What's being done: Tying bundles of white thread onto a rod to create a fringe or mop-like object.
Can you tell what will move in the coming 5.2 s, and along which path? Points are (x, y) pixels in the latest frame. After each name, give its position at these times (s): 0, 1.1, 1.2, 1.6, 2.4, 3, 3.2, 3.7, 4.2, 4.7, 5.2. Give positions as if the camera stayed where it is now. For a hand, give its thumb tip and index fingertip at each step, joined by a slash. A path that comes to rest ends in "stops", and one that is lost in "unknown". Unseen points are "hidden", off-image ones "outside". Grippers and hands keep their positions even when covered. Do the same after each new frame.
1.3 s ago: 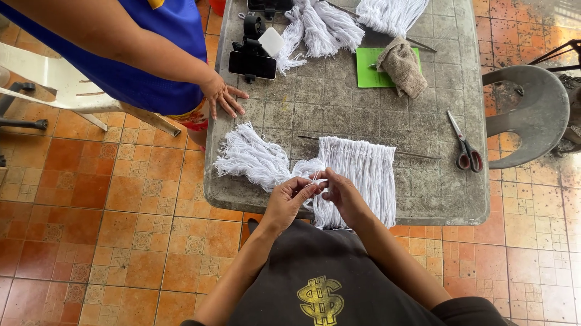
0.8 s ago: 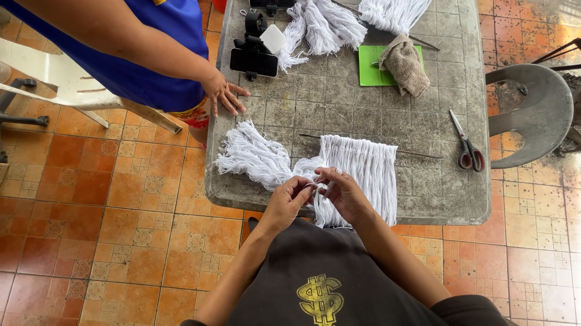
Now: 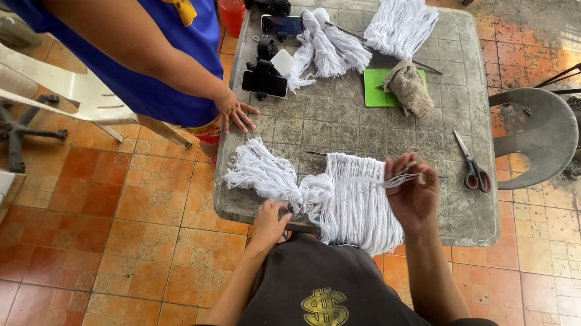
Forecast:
small bunch of white thread strands: (392, 181) (352, 190) (348, 190) (326, 188) (321, 182) (363, 179) (321, 180) (324, 161) (343, 178) (318, 197) (326, 174)
left hand: (295, 210)/(290, 204) (315, 176)/(315, 174) (315, 178)/(312, 178) (314, 171)/(317, 176) (304, 187)/(306, 188) (287, 173)/(288, 175) (306, 184)/(308, 185) (305, 174)/(309, 175) (274, 160)/(272, 151) (306, 189)/(313, 194) (279, 198)/(285, 197)
right hand: (416, 165)/(417, 169) (346, 182)/(340, 176) (337, 183)/(332, 177) (312, 188)/(312, 191) (305, 186)/(303, 181) (346, 173)/(347, 167) (308, 189)/(310, 180) (318, 162)/(315, 164) (336, 174)/(335, 179) (315, 191)/(309, 195) (322, 167)/(315, 167)

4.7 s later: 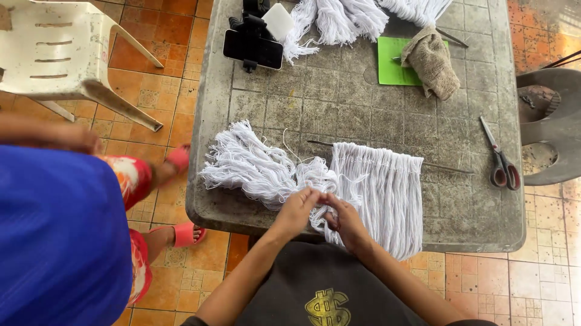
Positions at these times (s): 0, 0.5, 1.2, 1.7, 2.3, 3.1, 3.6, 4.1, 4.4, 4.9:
small bunch of white thread strands: (330, 201) (339, 170) (336, 168) (325, 164) (325, 174) stops
left hand: (315, 191)/(323, 197) (277, 201)/(283, 200) (300, 153)/(286, 149) (312, 161)/(311, 166) (317, 176)/(316, 178) (320, 176)/(317, 172) (314, 170)/(315, 168) (316, 170)/(316, 167) (317, 176)/(318, 170) (314, 178)/(317, 174)
right hand: (327, 193)/(317, 197) (334, 160)/(324, 160) (325, 163)/(317, 162) (322, 163)/(317, 161) (318, 169)/(311, 165) stops

